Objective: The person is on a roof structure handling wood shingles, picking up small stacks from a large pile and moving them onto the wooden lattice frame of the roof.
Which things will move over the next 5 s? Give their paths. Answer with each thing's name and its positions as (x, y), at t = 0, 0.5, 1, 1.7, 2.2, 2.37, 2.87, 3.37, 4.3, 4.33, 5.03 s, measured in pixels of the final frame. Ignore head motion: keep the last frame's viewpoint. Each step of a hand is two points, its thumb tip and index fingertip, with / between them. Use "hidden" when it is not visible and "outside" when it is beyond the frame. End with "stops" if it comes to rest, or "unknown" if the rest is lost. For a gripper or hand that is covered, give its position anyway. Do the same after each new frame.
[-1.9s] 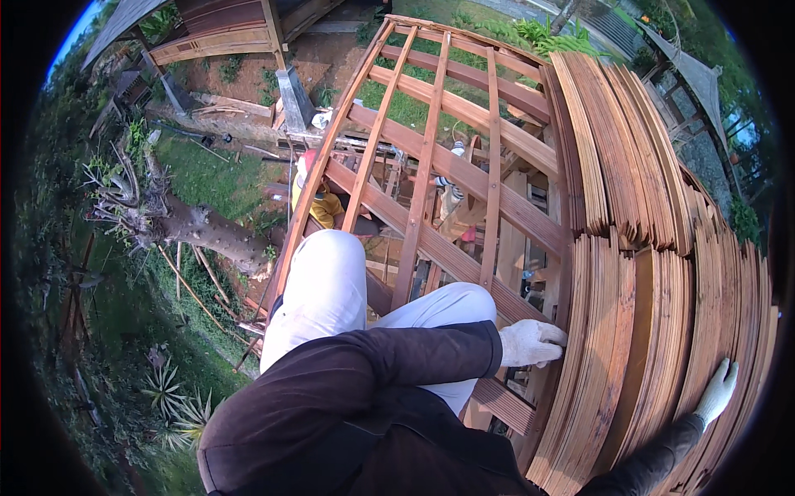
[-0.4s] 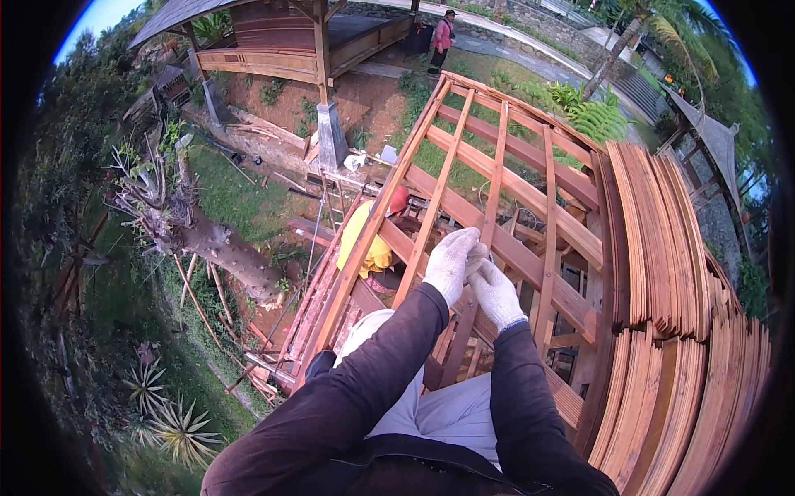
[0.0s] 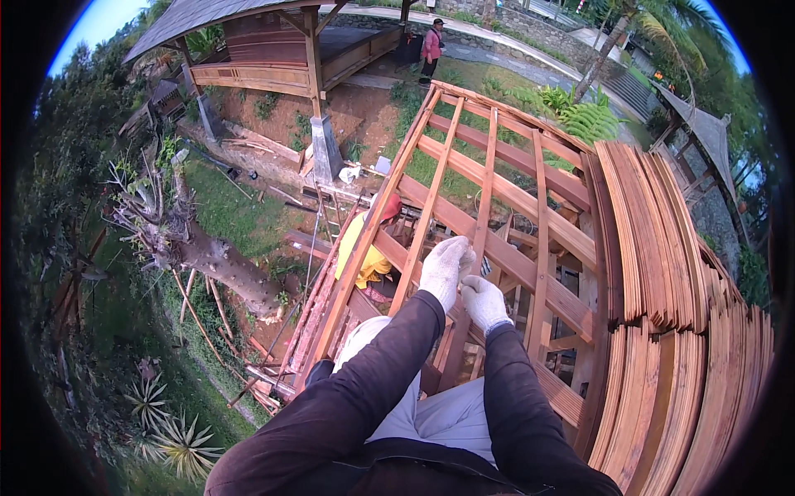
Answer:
bundle of wood shingles: hidden hidden hidden hidden hidden hidden (414, 268) (408, 259) (404, 271) (402, 271) (398, 254)
left hand: (458, 242)/(463, 239) (453, 239)/(458, 238) (460, 243)/(463, 242) (447, 232)/(451, 230) (350, 215)/(352, 210) (344, 213)/(344, 211) (391, 252)/(386, 249) (389, 272)/(398, 256) (417, 297)/(412, 257) (416, 296)/(408, 257) (427, 291)/(409, 253)
right hand: (465, 288)/(464, 280) (533, 124)/(531, 55) (472, 297)/(476, 279) (475, 295)/(483, 283) (477, 285)/(485, 277) (482, 286)/(491, 280) (442, 276)/(456, 270) (410, 273)/(430, 253) (427, 247)/(408, 244) (425, 245)/(406, 244) (414, 243)/(405, 229)

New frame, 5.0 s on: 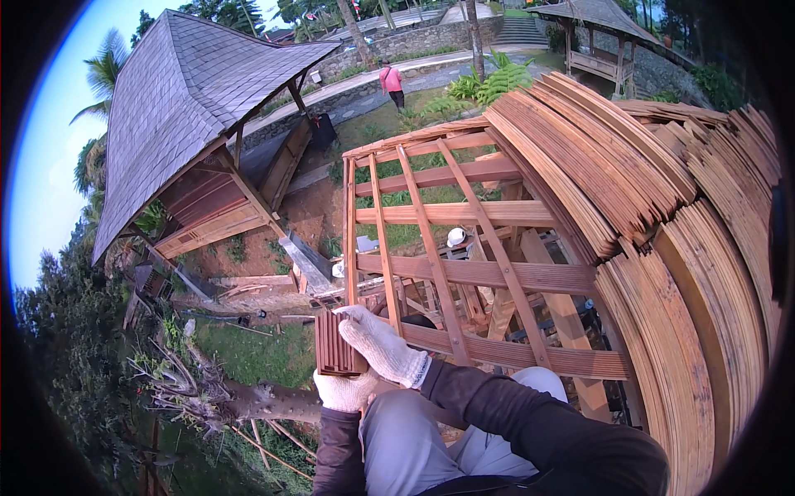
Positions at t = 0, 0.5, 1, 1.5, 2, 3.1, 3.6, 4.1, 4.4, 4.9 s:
bundle of wood shingles: (338, 343) (372, 338) (438, 297) (434, 305) (404, 309) (247, 362) (505, 215) hidden hidden hidden
left hand: (379, 359)/(350, 336) (415, 376)/(376, 319) (445, 365)/(358, 311) (437, 365)/(411, 333) (437, 372)/(413, 345) (216, 374)/(220, 343) (374, 172)/(430, 124) (407, 210)/(413, 212) (307, 224)/(314, 231) (328, 231)/(329, 230)
right hand: (340, 329)/(333, 321) (403, 349)/(364, 286) (488, 260)/(439, 240) (478, 258)/(440, 248) (432, 307)/(420, 235) (360, 429)/(330, 349) (531, 443)/(563, 328) unknown

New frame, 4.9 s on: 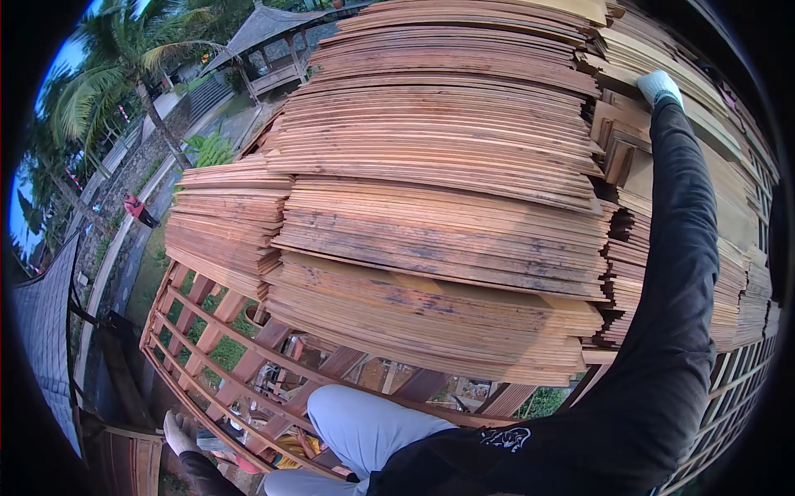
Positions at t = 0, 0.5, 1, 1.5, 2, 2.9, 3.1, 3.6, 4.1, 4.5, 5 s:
bundle of wood shingles: hidden hidden hidden (254, 399) (254, 398) (273, 415) (280, 434) (270, 449) (270, 439) (268, 440) (302, 442)
left hand: (166, 413)/(169, 410) (223, 395)/(226, 390) (258, 396)/(260, 392) (211, 454)/(213, 447) (254, 401)/(262, 394) (259, 416)/(270, 388) (264, 429)/(279, 411) (286, 445)/(284, 431) (290, 439)/(303, 424) (293, 441)/(294, 437) (291, 452)/(303, 435)
right hand: (644, 79)/(649, 82) outside (193, 331)/(191, 314) (243, 375)/(254, 356) (247, 394)/(254, 376) (279, 444)/(264, 408) (302, 473)/(280, 430) (322, 493)/(300, 495) (320, 494)/(296, 494) (320, 493)/(301, 492) (265, 415)/(271, 406)

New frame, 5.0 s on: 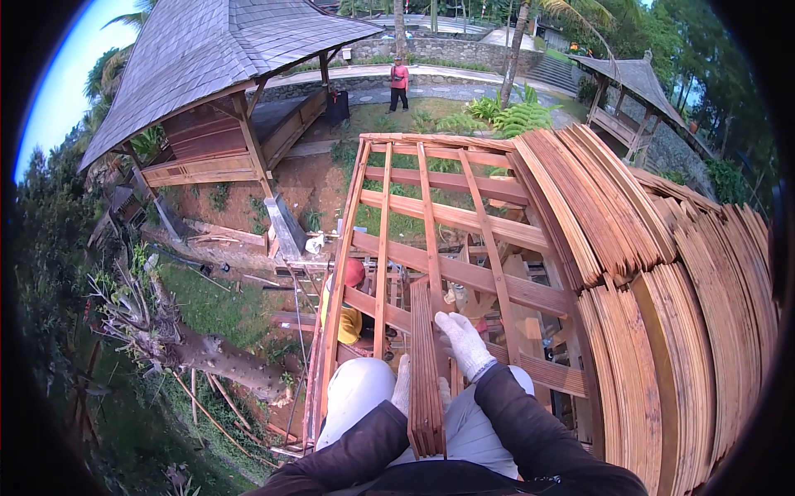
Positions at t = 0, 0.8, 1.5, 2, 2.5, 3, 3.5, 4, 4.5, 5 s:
bundle of wood shingles: (425, 366) (451, 340) (437, 337) (448, 322) (448, 305) (446, 300) stops
left hand: (399, 357)/(438, 366) (436, 335)/(461, 357) (436, 343)/(449, 353) (455, 335)/(452, 328) (452, 317)/(451, 310) (444, 305)/(451, 303) stops
right hand: (441, 318)/(442, 316) (471, 289)/(441, 310) (446, 297)/(441, 299) (454, 285)/(448, 289) (444, 299)/(448, 290) (444, 292)/(452, 285) stops

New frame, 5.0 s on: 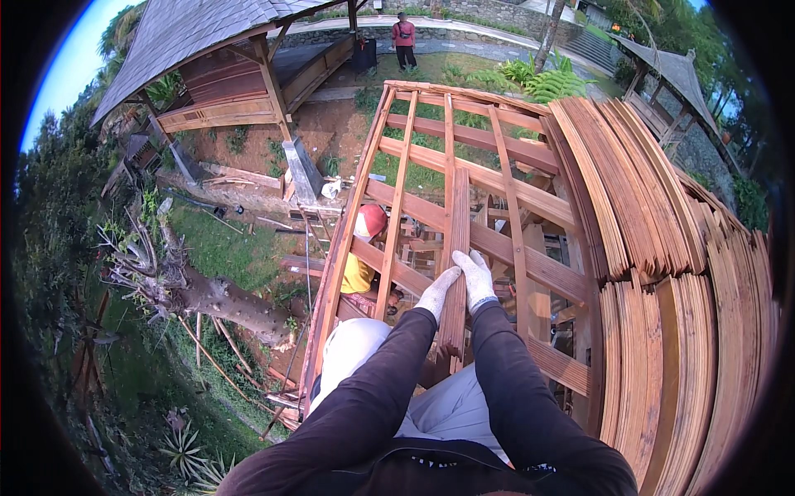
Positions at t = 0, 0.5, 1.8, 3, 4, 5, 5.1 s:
bundle of wood shingles: (457, 263) (457, 264) (458, 261) (456, 265) (469, 264) (503, 261) (499, 267)
left hand: (454, 270)/(461, 268) (454, 270)/(461, 269) (454, 270)/(462, 270) (453, 262)/(459, 265) (479, 314)/(453, 287) (492, 328)/(470, 275) (488, 324)/(467, 275)
right hand: (458, 253)/(469, 248) (458, 254)/(468, 249) (459, 253)/(465, 248) (474, 251)/(458, 251) (489, 251)/(470, 250) (523, 257)/(498, 252) (519, 258)/(495, 253)

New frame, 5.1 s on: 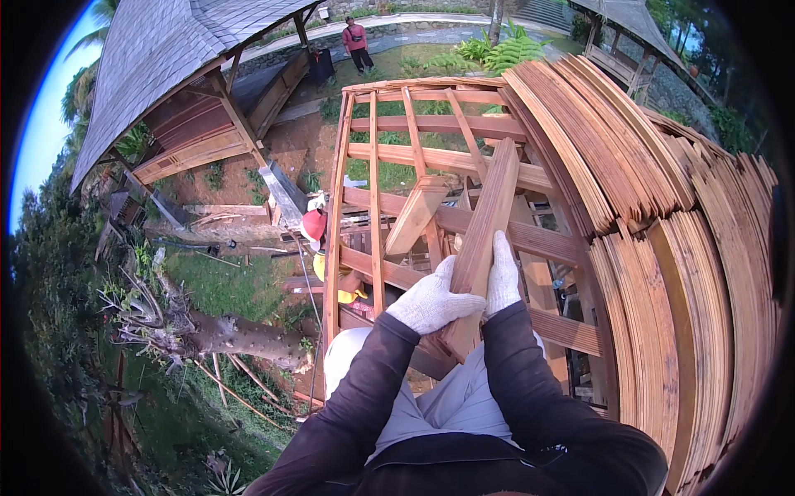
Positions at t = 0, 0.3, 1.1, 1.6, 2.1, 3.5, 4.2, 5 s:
bundle of wood shingles: (482, 246) (485, 244) (645, 211) hidden hidden hidden hidden hidden
left hand: (480, 306)/(451, 260) (470, 297)/(463, 266) (541, 321)/(544, 258) (416, 147)/(418, 138) (398, 159)/(391, 156) (384, 212)/(392, 211) (374, 220)/(384, 216) (384, 220)/(396, 220)
right hand: (501, 232)/(477, 233) (501, 245)/(480, 242) (639, 293)/(625, 249) unknown

